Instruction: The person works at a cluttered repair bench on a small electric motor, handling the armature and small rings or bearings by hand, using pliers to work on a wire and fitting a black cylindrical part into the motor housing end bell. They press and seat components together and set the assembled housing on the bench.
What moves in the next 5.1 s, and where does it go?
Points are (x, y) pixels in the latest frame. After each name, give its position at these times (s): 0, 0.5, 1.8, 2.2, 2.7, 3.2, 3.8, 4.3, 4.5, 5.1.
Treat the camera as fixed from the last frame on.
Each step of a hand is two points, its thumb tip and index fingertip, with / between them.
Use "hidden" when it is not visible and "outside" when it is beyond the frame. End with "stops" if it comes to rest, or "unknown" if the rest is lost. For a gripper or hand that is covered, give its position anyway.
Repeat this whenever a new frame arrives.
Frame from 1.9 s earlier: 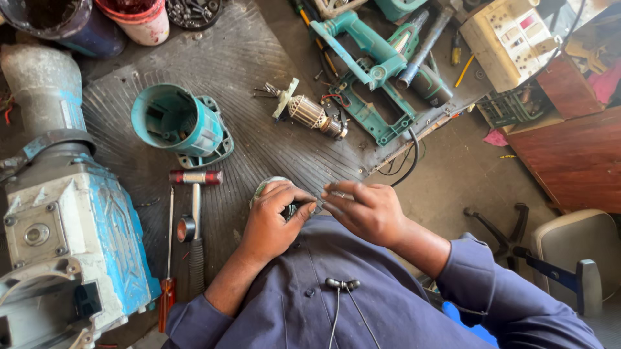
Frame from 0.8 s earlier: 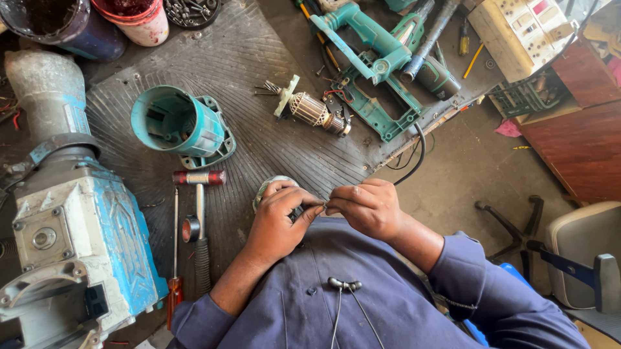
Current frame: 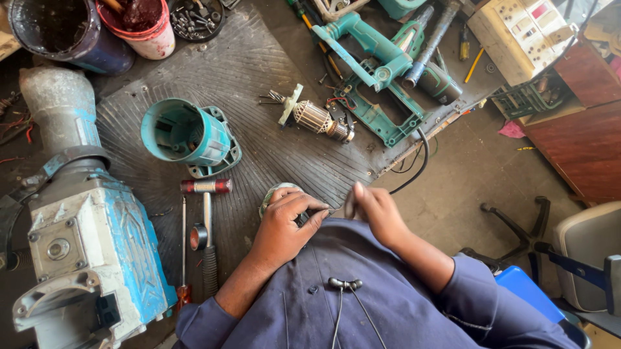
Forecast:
left hand: (325, 215)/(323, 209) (325, 213)/(322, 208) (325, 213)/(321, 204) (323, 216)/(318, 207) (319, 209)/(317, 202) (320, 209)/(313, 200) (321, 210)/(322, 193) (317, 206)/(313, 199) stops
right hand: (353, 187)/(347, 214) (339, 214)/(340, 209) (340, 206)/(333, 187) (334, 207)/(333, 191) (332, 211)/(328, 203) (331, 213)/(329, 205) (343, 200)/(336, 188) (342, 201)/(339, 189) stops

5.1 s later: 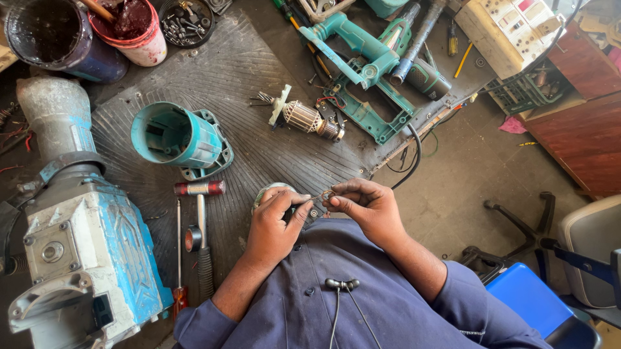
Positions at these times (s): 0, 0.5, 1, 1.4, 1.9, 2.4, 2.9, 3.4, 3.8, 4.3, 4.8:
right hand: (336, 200)/(334, 190) (337, 201)/(334, 192) (334, 205)/(332, 196) (332, 205)/(332, 198) (329, 208)/(328, 201) stops

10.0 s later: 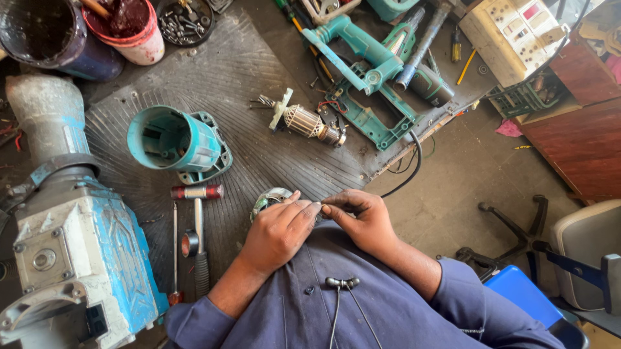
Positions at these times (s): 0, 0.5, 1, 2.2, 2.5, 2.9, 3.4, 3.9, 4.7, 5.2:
thin stator lead wire with small ring spring: (321, 206) (321, 203) (318, 206) (318, 206) (317, 207) (317, 207) (316, 203) (316, 207) (312, 219) (322, 221)
left hand: (313, 217)/(317, 203) (307, 207)/(313, 198) (314, 208)/(310, 203) (312, 211)/(309, 201) (315, 212)/(312, 203) (315, 210)/(309, 206) (313, 208)/(309, 205) (311, 214)/(304, 207) (307, 220)/(302, 215) (312, 234)/(307, 226)
right hand: (327, 210)/(325, 203) (326, 209)/(325, 198) (322, 210)/(322, 202) (325, 211)/(326, 201) (324, 211)/(324, 204) (323, 211)/(320, 207) (322, 206)/(317, 204) (322, 212)/(320, 204) (321, 227)/(317, 215) (331, 224)/(332, 211)

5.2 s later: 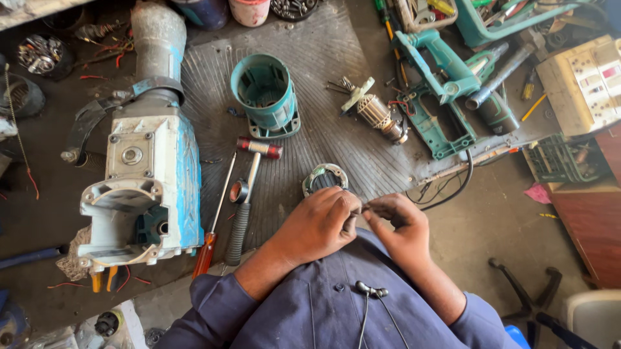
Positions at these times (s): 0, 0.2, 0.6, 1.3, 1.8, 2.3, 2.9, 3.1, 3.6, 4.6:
yellow-handled long-nose pliers: (103, 275) (103, 275) (106, 287) (111, 302) (238, 307) (333, 254) (337, 262) (337, 262) (334, 266) (330, 282)
thin stator lead wire with small ring spring: (364, 208) (366, 207) (383, 194) (372, 207) (360, 205) (360, 208) (357, 216) (355, 215) (354, 214) (352, 226)
left hand: (354, 216)/(356, 204) (331, 232)/(329, 222) (152, 262)/(126, 260) (158, 277)/(141, 270) (255, 309)/(248, 299) (333, 274)/(317, 260) (340, 282)/(322, 269) (340, 281)/(323, 270) (337, 281)/(321, 272) (342, 293)/(323, 290)
right hand: (367, 216)/(371, 204) (380, 209)/(379, 203) (401, 199)/(395, 199) (383, 210)/(367, 210) (374, 210)/(358, 213) (373, 211)/(360, 210) (368, 223)/(359, 216) (367, 221)/(359, 213) (366, 221)/(361, 213) (362, 222)/(354, 229)

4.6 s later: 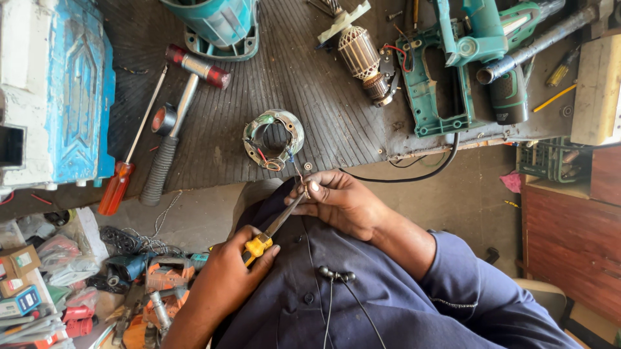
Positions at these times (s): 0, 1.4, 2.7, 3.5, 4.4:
yellow-handled long-nose pliers: (262, 241) (198, 128) (198, 128) (198, 128) (270, 210)
thin stator lead wire with small ring spring: (305, 185) (315, 181) (324, 161) (325, 159) (318, 167)
left hand: (276, 251)/(259, 242) (294, 177)/(302, 164) (305, 158)/(311, 155) (219, 158)/(167, 113) (274, 223)/(269, 200)
right hand: (313, 185)/(304, 191) (324, 190)/(316, 195) (332, 171)/(333, 163) (340, 170)/(338, 164) (328, 173)/(332, 163)

